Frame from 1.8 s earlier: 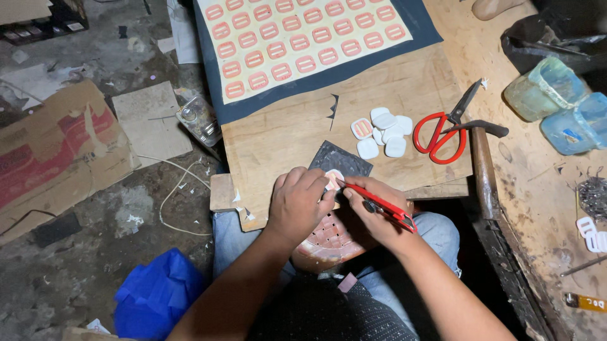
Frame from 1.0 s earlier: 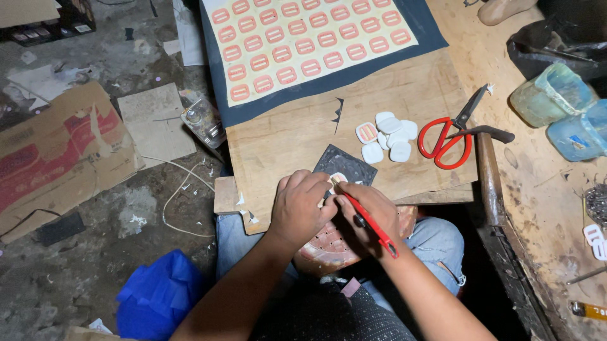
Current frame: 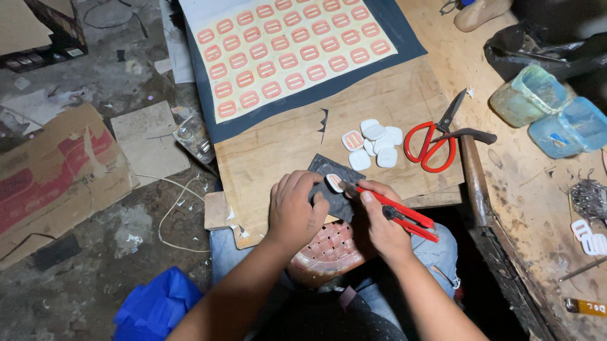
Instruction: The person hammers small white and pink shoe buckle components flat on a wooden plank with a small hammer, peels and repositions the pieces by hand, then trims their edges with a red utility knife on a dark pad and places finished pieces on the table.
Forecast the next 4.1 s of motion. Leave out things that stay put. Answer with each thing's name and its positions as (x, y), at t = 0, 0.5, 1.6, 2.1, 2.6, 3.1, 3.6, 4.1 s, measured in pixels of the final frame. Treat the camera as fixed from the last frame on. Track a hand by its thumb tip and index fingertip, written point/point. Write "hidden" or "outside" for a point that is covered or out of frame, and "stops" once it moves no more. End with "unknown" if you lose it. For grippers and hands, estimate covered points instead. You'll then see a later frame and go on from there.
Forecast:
red utility knife: (394, 210) (384, 221) (394, 214) (385, 200) (377, 205) (368, 211) (371, 182) (367, 216)
white and pink buckle piece: (334, 183) (334, 146) (346, 130) stops
white and pink buckle piece: (359, 160) (359, 160) (324, 191) (327, 194) (327, 187) stops
left hand: (319, 195)/(319, 179) (321, 146)/(319, 138) (319, 210)/(319, 199) (324, 211)/(320, 199) (324, 202)/(322, 194) stops
right hand: (366, 196)/(362, 186) (360, 204)/(357, 191) (368, 195)/(362, 186) (361, 185)/(355, 175) (351, 191)/(348, 179) (339, 195)/(340, 183) (340, 183)/(340, 185) (338, 200)/(341, 186)

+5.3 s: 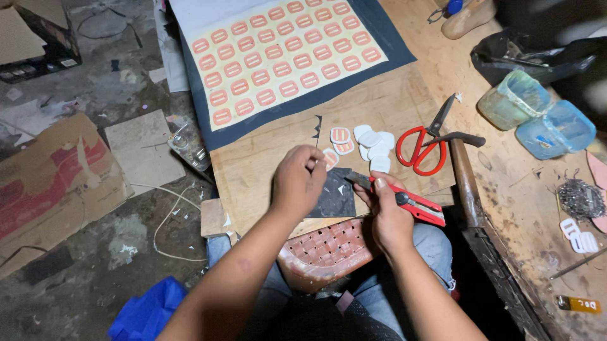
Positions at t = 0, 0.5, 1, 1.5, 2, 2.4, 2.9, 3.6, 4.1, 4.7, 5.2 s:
red utility knife: (402, 198) (391, 201) (395, 199) (365, 201) (362, 203) (366, 203) (362, 198) (353, 222) (345, 223) (395, 210) (377, 215)
white and pink buckle piece: (328, 158) (335, 154) (342, 150) (342, 150) (342, 150) (342, 150) (342, 150) (342, 150) (342, 150) (342, 150) hidden
white and pink buckle piece: (369, 138) (344, 164) (319, 190) (318, 190) (317, 189) (318, 190) (319, 189) (320, 189) (320, 189) (325, 169) (331, 164)
left hand: (322, 164)/(319, 160) (361, 146)/(372, 139) (323, 188)/(322, 175) (313, 202)/(311, 190) (316, 203)/(314, 192) (316, 203)/(313, 192) (318, 203)/(314, 193) (317, 206)/(313, 195) (314, 208)/(312, 192) (319, 174)/(317, 172) (368, 151)/(384, 136)
right hand: (382, 182)/(374, 175) (368, 186)/(361, 180) (369, 182)/(364, 176) (338, 191)/(337, 179) (335, 192)/(334, 183) (336, 192)/(335, 182) (331, 194)/(329, 189) (326, 208)/(331, 193) (322, 209)/(320, 197) (369, 195)/(366, 187) (353, 200)/(352, 191)

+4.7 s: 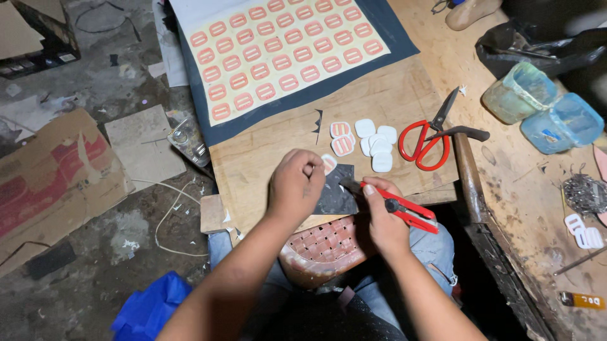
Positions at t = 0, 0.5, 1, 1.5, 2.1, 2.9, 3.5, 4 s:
red utility knife: (396, 206) (378, 210) (375, 209) (376, 211) (378, 210) (363, 200) (360, 203) (369, 200)
white and pink buckle piece: (326, 164) (332, 159) (337, 154) (343, 149) stops
white and pink buckle piece: (365, 128) (365, 128) (365, 128) (365, 128) (341, 128) (317, 185) stops
left hand: (320, 170)/(318, 167) (370, 145)/(386, 130) (366, 138)/(380, 126) (343, 126)/(348, 120) (334, 132)/(339, 126) (315, 199)/(312, 190) stops
right hand: (370, 190)/(367, 182) (354, 195)/(353, 186) (351, 194)/(350, 185) (351, 196)/(350, 186) (353, 194)/(353, 183) (336, 192)/(338, 178) (332, 194)/(331, 184) (339, 190)/(340, 179)

